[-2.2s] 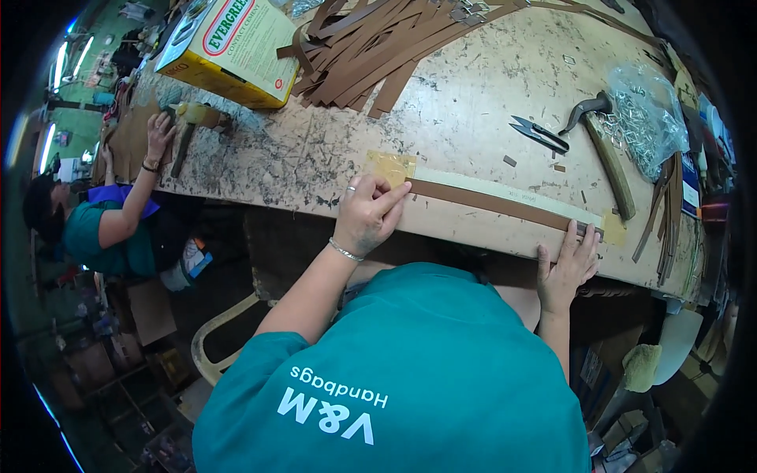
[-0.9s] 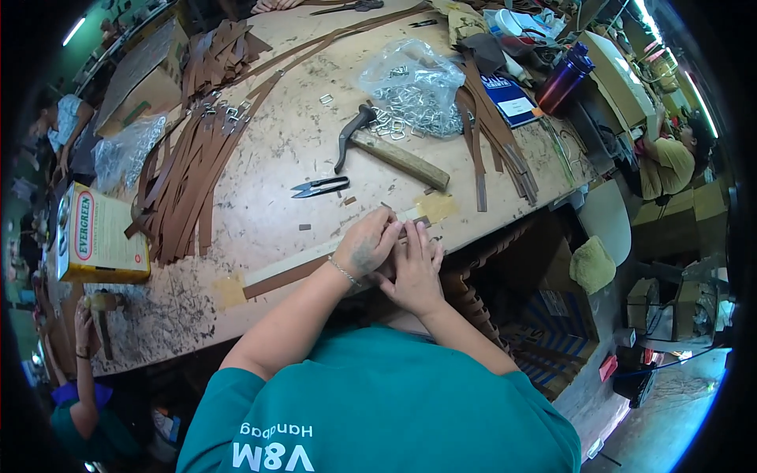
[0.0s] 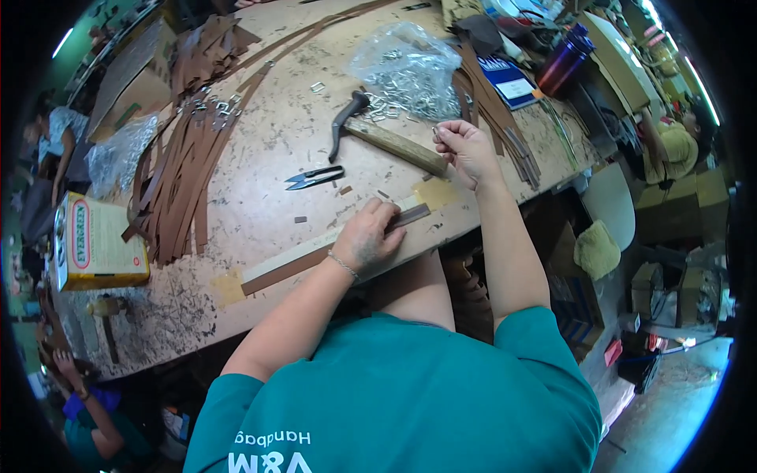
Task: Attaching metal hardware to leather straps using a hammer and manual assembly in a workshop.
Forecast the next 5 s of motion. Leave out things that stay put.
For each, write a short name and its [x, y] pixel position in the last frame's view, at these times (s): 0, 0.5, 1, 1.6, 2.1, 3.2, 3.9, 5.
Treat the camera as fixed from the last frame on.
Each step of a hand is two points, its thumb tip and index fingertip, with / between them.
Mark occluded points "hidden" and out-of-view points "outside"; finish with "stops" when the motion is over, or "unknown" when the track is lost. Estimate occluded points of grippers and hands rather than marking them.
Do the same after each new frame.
rectangular metal ring: [436, 134] [447, 196] [435, 202] [428, 202] [419, 208] [405, 217] [412, 215] [411, 213]
right hand: [438, 127]/[436, 129] [447, 194]/[449, 188] [439, 202]/[441, 207] [432, 198]/[432, 198] [418, 207]/[421, 203] [414, 225]/[409, 213] [417, 227]/[415, 213] [420, 229]/[411, 220]

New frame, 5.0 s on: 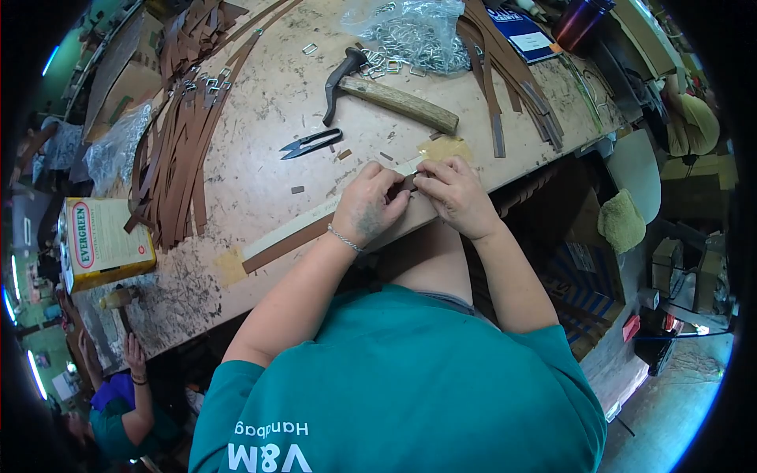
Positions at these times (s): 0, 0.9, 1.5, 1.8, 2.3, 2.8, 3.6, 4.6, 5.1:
wooden-handled hammer: [384, 96] [384, 96] [384, 96] [384, 96] [384, 96] [384, 96] [407, 71] [440, 201] [433, 178]
left hand: [404, 193]/[399, 179] [400, 195]/[395, 180] [400, 199]/[404, 190] [396, 194]/[396, 182] [391, 191]/[387, 189] [388, 234]/[390, 204] [391, 231]/[384, 197] [385, 233]/[380, 199] [384, 230]/[379, 200]
right hand: [429, 194]/[419, 184] [429, 194]/[423, 187] [430, 207]/[420, 184] [428, 212]/[419, 186] [434, 212]/[411, 188] [428, 194]/[402, 176] [413, 92]/[420, 64] [460, 224]/[456, 190] [456, 211]/[448, 167]

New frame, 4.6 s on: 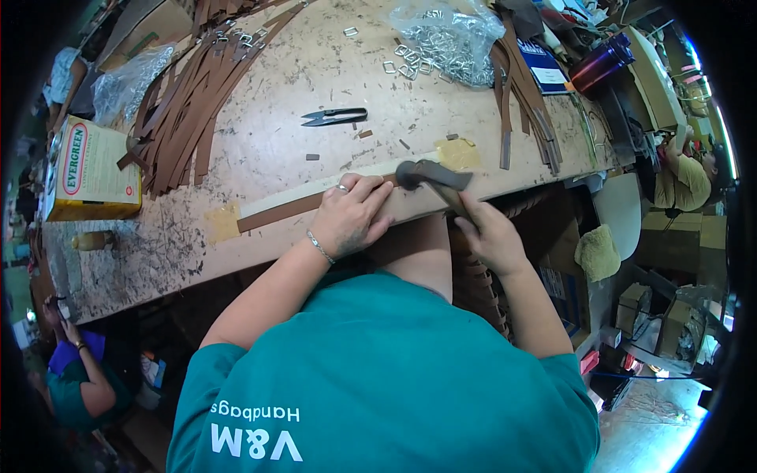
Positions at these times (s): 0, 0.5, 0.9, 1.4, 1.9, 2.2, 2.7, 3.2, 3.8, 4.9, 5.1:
brown leather strap: [324, 199] [323, 198] [321, 200] [315, 202] [309, 201] [292, 242] [267, 112] hidden hidden hidden hidden
brown leather strap: [505, 106] [505, 106] [505, 106] [505, 106] [505, 106] [505, 106] [505, 106] [509, 106] [320, 202] [330, 204] [329, 203]
wooden-handled hammer: [448, 195] [450, 171] [446, 192] [421, 99] [402, 89] stops
rectangular metal ring: [435, 173] [435, 173] [430, 176] [424, 180] [401, 148] [384, 125] [348, 82] hidden hidden hidden hidden
left hand: [386, 218]/[388, 184] [386, 215]/[388, 184] [383, 215]/[387, 188] [376, 195]/[370, 181] [380, 207]/[378, 199] [364, 238]/[361, 228] [205, 180]/[208, 158] [247, 169]/[242, 151] [256, 167]/[279, 163] [258, 234]/[252, 223] [256, 231]/[251, 224]
right hand: [460, 220]/[464, 188] [461, 206]/[465, 163] [454, 230]/[460, 189] [432, 136]/[433, 90] [395, 196]/[391, 175] [369, 251]/[360, 217] [355, 66]/[361, 52] [498, 138]/[513, 140] [424, 224]/[421, 216] [427, 181]/[426, 178] [427, 180]/[429, 177]

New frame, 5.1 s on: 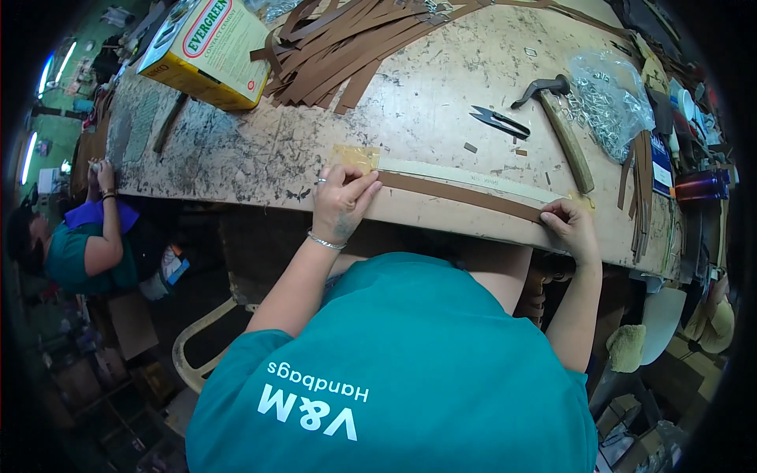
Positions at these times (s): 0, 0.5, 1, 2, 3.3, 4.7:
brown leather strap: [464, 195] [477, 195] [483, 196] [482, 196] [471, 197] [470, 196]
left hand: [376, 186]/[376, 176] [374, 184]/[373, 175] [364, 183]/[363, 170] [351, 183]/[352, 171] [366, 185]/[361, 179] [539, 215]/[543, 211]
right hand: [543, 216]/[546, 214] [549, 213]/[561, 203] [517, 236]/[545, 217] [510, 236]/[538, 216] [524, 245]/[551, 220] [511, 241]/[542, 217]

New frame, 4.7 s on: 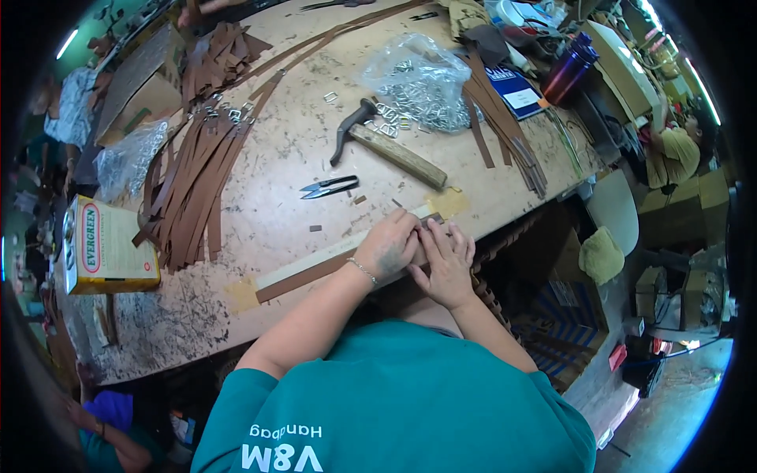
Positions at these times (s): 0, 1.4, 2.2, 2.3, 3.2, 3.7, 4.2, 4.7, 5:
rectangular metal ring: hidden hidden [445, 211] [456, 208] [434, 210] [425, 215] stops
right hand: [409, 267]/[421, 229] [440, 148]/[444, 144] [449, 209]/[450, 205] [452, 208]/[455, 204] [430, 213]/[436, 197] [423, 225]/[432, 215] [426, 235]/[421, 221] [427, 230]/[427, 213] [425, 232]/[422, 218]

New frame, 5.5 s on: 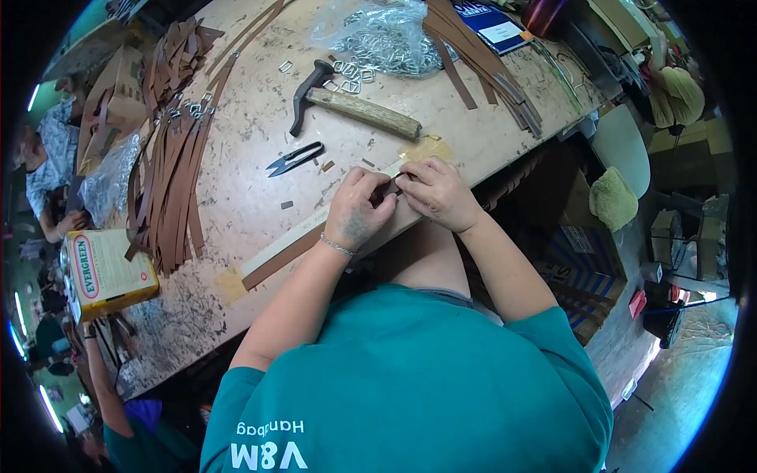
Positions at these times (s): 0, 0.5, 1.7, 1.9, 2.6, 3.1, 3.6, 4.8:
left hand: [392, 196]/[387, 181] [391, 198]/[387, 184] [383, 192]/[379, 179] [368, 201]/[365, 190] [383, 200]/[372, 194] [383, 201]/[384, 186] [379, 217]/[386, 187] [386, 230]/[377, 200]
right hand: [409, 198]/[402, 183] [410, 198]/[401, 184] [411, 209]/[403, 183] [415, 208]/[405, 181] [414, 209]/[402, 180] [414, 208]/[403, 180] [411, 215]/[400, 188] [365, 115]/[366, 80]

